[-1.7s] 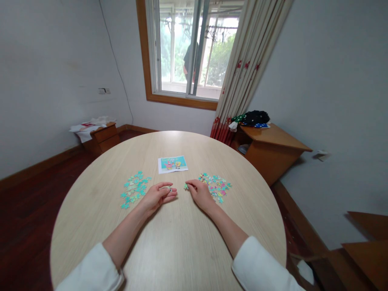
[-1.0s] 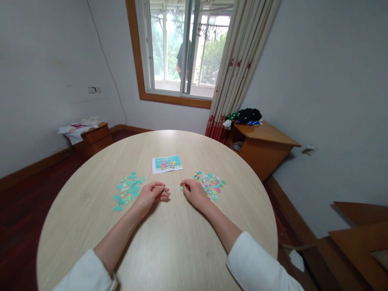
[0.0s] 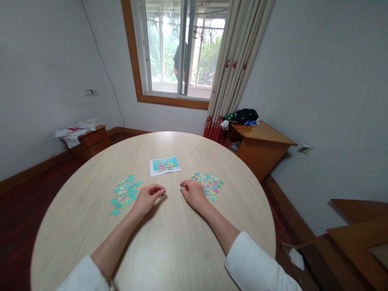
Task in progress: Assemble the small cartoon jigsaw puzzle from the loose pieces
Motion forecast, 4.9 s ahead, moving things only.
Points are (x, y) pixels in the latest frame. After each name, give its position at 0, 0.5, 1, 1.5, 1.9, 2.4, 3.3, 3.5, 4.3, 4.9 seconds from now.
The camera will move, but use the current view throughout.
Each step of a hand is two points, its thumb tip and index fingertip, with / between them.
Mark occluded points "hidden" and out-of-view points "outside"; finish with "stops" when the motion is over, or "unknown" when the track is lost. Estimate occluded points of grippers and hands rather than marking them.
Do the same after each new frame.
right hand: (182, 189)/(180, 186) (196, 176)/(194, 177) (202, 180)/(204, 179) (203, 182)/(204, 178) (204, 182)/(205, 173) (207, 181)/(205, 177) (208, 174)/(205, 173) (209, 174)/(205, 171) (203, 182)/(200, 179) (205, 180)/(201, 179)

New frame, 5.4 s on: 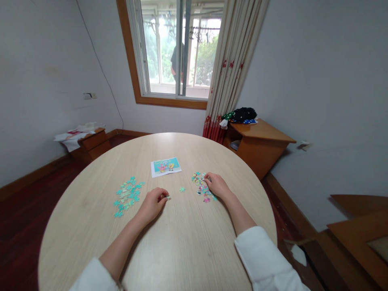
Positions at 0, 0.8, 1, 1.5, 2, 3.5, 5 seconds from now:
small dark-patterned puzzle piece: (169, 198) (171, 199) (171, 199) (171, 199) (158, 191) (167, 197) (164, 196)
pale multicolored puzzle piece: hidden (201, 180) (202, 179) (189, 175) (172, 185) (174, 194) (170, 193)
left hand: (166, 198)/(168, 197) (167, 197)/(169, 199) (166, 197)/(166, 200) (168, 199)/(173, 197) (153, 191)/(160, 187) (172, 194)/(170, 197) (170, 194)/(165, 192)
right hand: (205, 179)/(204, 179) (202, 182)/(201, 181) (202, 182)/(203, 181) (188, 175)/(190, 177) (170, 184)/(174, 187) (168, 197)/(171, 195) (170, 195)/(170, 192)

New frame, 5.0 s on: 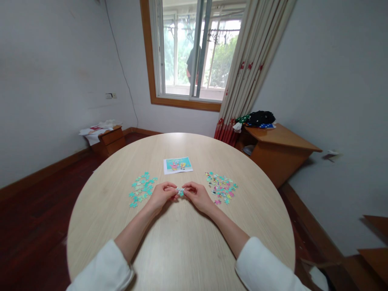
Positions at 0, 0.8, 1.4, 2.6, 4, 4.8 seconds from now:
small dark-patterned puzzle piece: (178, 192) (179, 191) (178, 191) (178, 192) (181, 199) (181, 199)
left hand: (182, 191)/(176, 189) (182, 193)/(179, 190) (184, 193)/(179, 191) (184, 194)/(180, 187) (176, 196)/(178, 196) (175, 197)/(179, 199)
right hand: (182, 192)/(182, 190) (182, 192)/(181, 190) (181, 193)/(179, 192) (181, 191)/(182, 195) (185, 193)/(182, 193) (190, 196)/(185, 198)

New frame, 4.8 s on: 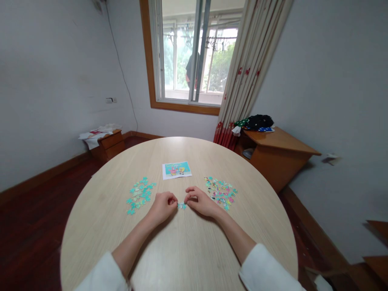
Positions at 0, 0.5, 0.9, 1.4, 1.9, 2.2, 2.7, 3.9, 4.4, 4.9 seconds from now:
left hand: (174, 203)/(178, 206) (173, 204)/(180, 207) (174, 204)/(180, 205) (174, 206)/(181, 207) (174, 202)/(180, 204) (173, 200)/(178, 202) (173, 200)/(178, 203) (174, 201)/(177, 205) (173, 201)/(177, 204) (174, 197)/(177, 198)
right hand: (189, 203)/(184, 204) (191, 200)/(183, 205) (190, 201)/(183, 205) (190, 200)/(183, 205) (191, 200)/(183, 205) (190, 199)/(184, 203) (190, 199)/(184, 203) (216, 182)/(215, 187) (216, 183)/(215, 184) (216, 184)/(217, 184)

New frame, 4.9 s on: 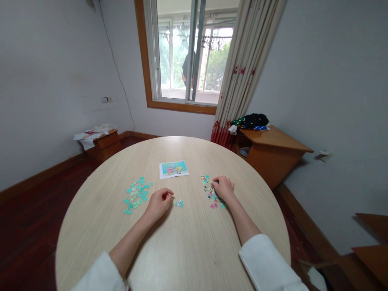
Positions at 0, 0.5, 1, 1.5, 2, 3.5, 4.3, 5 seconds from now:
turquoise and white puzzle piece: (212, 184) (210, 180) (182, 194) (179, 195) stops
left hand: (171, 196)/(174, 197) (170, 193)/(172, 194) (179, 198)/(180, 195) stops
right hand: (213, 182)/(213, 182) (209, 180)/(212, 181) (183, 191)/(183, 190) (180, 195)/(180, 193) (180, 195)/(178, 189) (179, 197)/(178, 191) stops

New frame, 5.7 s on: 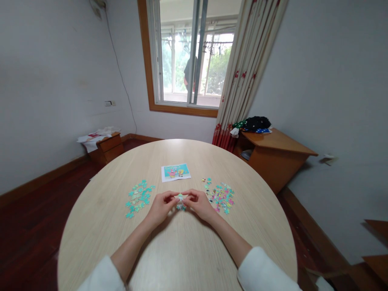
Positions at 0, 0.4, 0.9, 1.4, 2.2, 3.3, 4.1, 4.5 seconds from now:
right hand: (181, 201)/(180, 196) (181, 201)/(180, 196) (182, 201)/(180, 196) (182, 200)/(180, 196) (181, 200)/(180, 187) (182, 199)/(179, 193) stops

